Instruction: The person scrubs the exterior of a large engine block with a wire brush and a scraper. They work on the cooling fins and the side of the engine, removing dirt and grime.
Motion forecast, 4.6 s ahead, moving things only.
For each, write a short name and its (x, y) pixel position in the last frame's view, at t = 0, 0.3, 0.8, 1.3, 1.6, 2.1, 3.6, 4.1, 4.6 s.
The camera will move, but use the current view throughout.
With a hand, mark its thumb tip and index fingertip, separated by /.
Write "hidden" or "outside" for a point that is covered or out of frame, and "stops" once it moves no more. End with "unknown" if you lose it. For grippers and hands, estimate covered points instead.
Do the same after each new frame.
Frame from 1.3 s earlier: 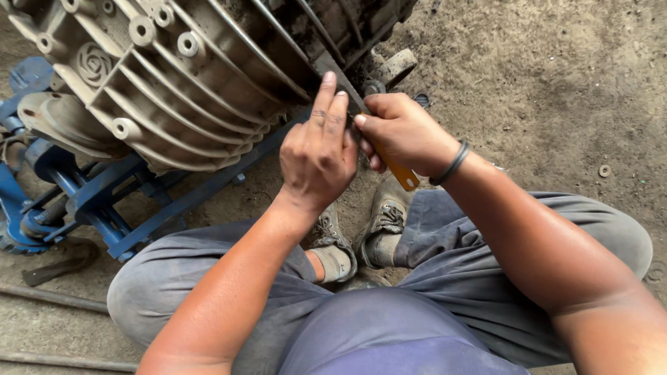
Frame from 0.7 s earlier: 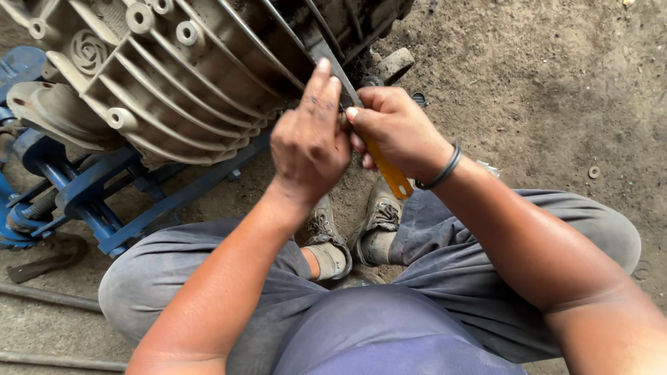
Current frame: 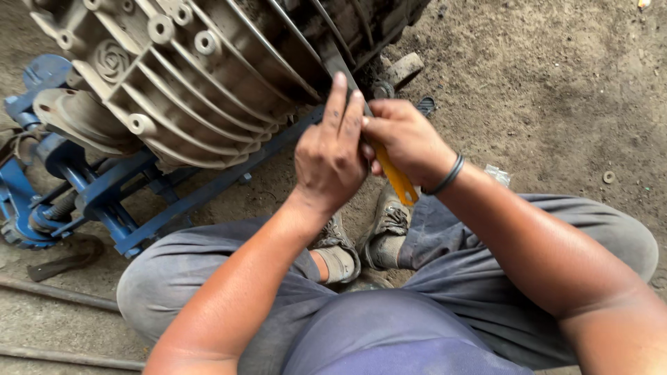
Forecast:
flat metal scraper blade with yellow end: (371, 128) (372, 124) (378, 126) (382, 128) (378, 123) (376, 125) (367, 101) (379, 96) (367, 61)
left hand: (359, 120)/(351, 88) (361, 116)/(352, 84) (354, 121)/(346, 83) (361, 137)/(354, 94) (355, 132)/(346, 89) (347, 128)/(348, 86) unknown
right hand: (360, 115)/(353, 129) (364, 111)/(355, 125) (366, 113)/(361, 128) (366, 113)/(368, 130) (360, 111)/(362, 127) (356, 116)/(359, 123) (343, 76)/(338, 23) (362, 77)/(351, 32) (368, 36)/(343, 27)

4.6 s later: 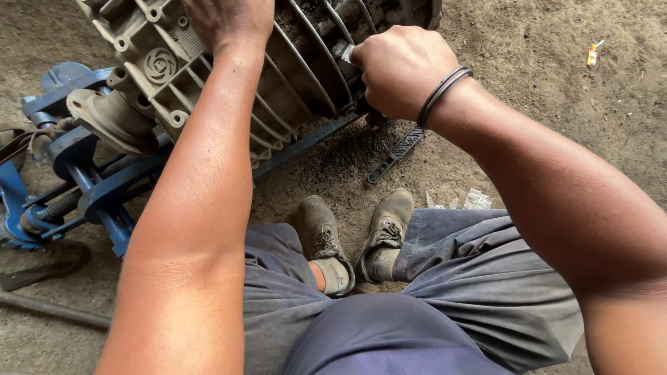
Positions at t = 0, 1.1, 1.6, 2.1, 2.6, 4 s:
flat metal scraper blade with yellow end: (375, 89) (384, 107) (382, 111) (432, 81) (391, 121) (417, 76)
right hand: (378, 69)/(357, 62) (380, 84)/(364, 62) (361, 86)/(348, 55) (447, 49)/(437, 55) (398, 104)/(402, 92) (406, 90)/(388, 105)

